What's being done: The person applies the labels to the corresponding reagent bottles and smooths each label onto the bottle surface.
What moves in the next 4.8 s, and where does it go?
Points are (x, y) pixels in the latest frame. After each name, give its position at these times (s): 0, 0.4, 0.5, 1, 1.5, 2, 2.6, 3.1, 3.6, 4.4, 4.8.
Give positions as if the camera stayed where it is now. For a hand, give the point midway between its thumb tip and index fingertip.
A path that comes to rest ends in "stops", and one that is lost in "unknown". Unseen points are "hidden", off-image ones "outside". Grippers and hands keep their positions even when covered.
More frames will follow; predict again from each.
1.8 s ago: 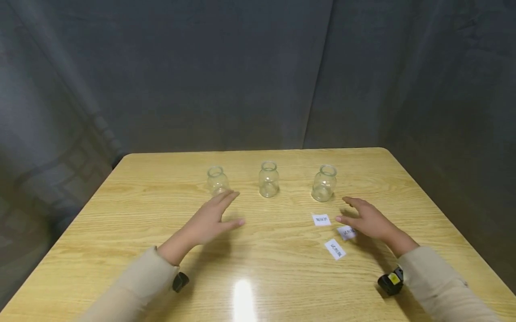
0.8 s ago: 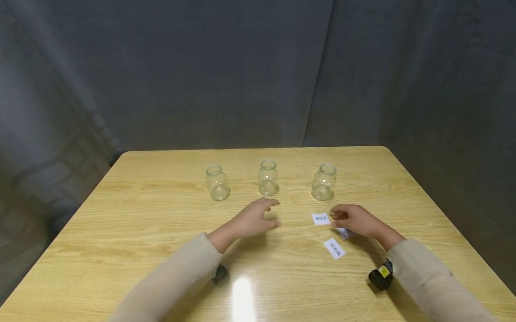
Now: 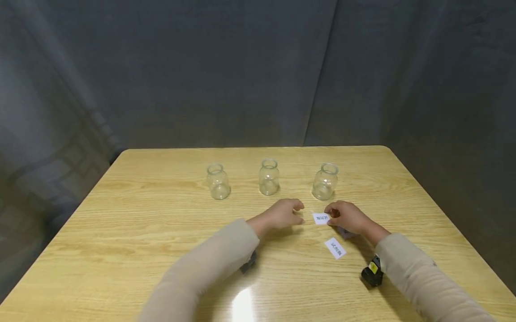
white label with handwritten text: (322, 218) (321, 218) (322, 218) (323, 217) (320, 215) (317, 209) (313, 201) (305, 201) (300, 204) (296, 205) (298, 213)
left hand: (309, 217) (318, 221) (320, 221) (321, 216) (318, 213) (315, 207) (308, 203) (301, 204) (298, 201) (292, 211) (290, 214)
right hand: (330, 219) (330, 220) (331, 220) (332, 218) (329, 212) (327, 208) (319, 204) (312, 200) (306, 205) (302, 202) (298, 207)

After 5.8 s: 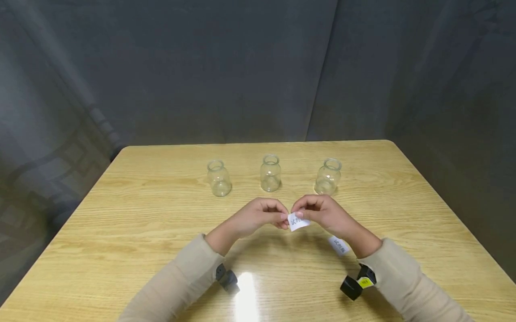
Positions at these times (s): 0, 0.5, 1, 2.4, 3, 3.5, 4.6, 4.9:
white label with handwritten text: (299, 220) (297, 219) (287, 210) (287, 216) (287, 218) (283, 219) (287, 218) (289, 218)
left hand: (290, 220) (289, 219) (282, 212) (287, 217) (283, 218) (278, 220) stops
right hand: (299, 215) (296, 214) (302, 208) (290, 219) (290, 220) (289, 224) (297, 220) (297, 218)

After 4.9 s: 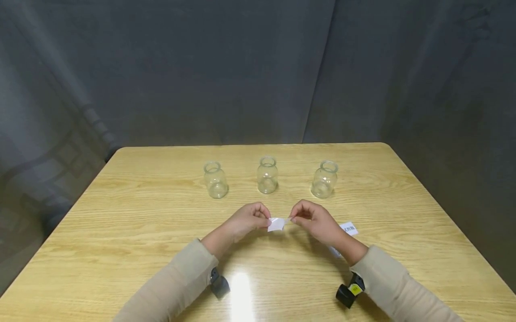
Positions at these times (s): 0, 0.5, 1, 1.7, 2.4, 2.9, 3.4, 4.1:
white label with handwritten text: (286, 220) (289, 220) (288, 220) (279, 218) (266, 214) (252, 208) (241, 204) (228, 198)
blank white backing paper: (276, 225) (277, 230) (278, 244) (278, 244) (278, 244) (278, 244) (278, 244) hidden
left hand: (273, 224) (274, 226) (276, 230) (274, 220) (262, 214) (248, 209) (235, 205) (222, 201)
right hand: (294, 220) (297, 217) (294, 218) (284, 214) (273, 213) (262, 206) (250, 204) (236, 197)

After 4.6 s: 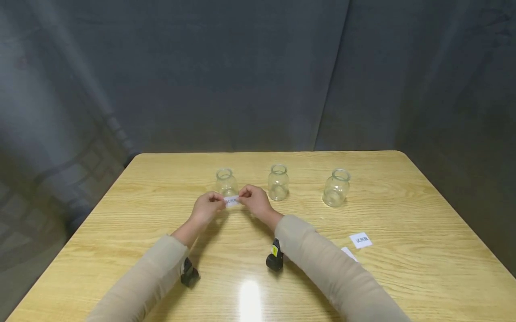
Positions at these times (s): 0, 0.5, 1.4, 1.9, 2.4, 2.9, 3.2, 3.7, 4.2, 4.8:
left hand: (226, 204) (224, 200) (223, 198) (222, 197) (221, 196) (221, 190) (221, 191) (221, 193) (220, 193) (217, 196)
right hand: (239, 199) (237, 197) (235, 195) (235, 194) (235, 187) (234, 186) (234, 187) (236, 189) (236, 189) (241, 195)

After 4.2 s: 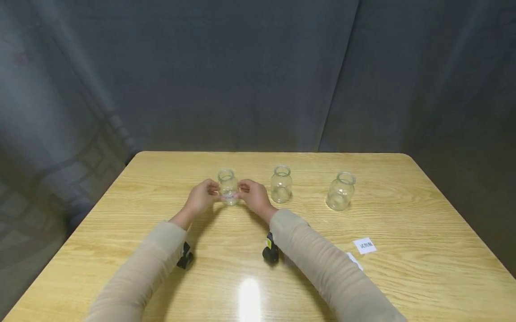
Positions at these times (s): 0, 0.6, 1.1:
left hand: (222, 193) (219, 197) (229, 203)
right hand: (238, 190) (244, 196) (249, 202)

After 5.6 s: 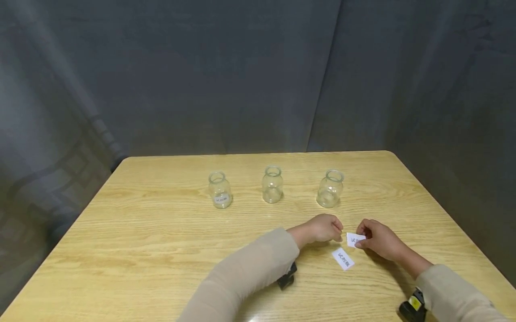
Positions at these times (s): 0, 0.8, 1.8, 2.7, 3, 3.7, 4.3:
white label with handwritten text: (356, 241) (349, 234) (329, 213) (315, 214) (313, 211) (309, 214) (307, 221)
left hand: (347, 239) (348, 236) (330, 209) (315, 210) (313, 209) (305, 215) (300, 221)
right hand: (361, 243) (359, 231) (340, 215) (320, 216) (318, 211) (313, 210) (310, 217)

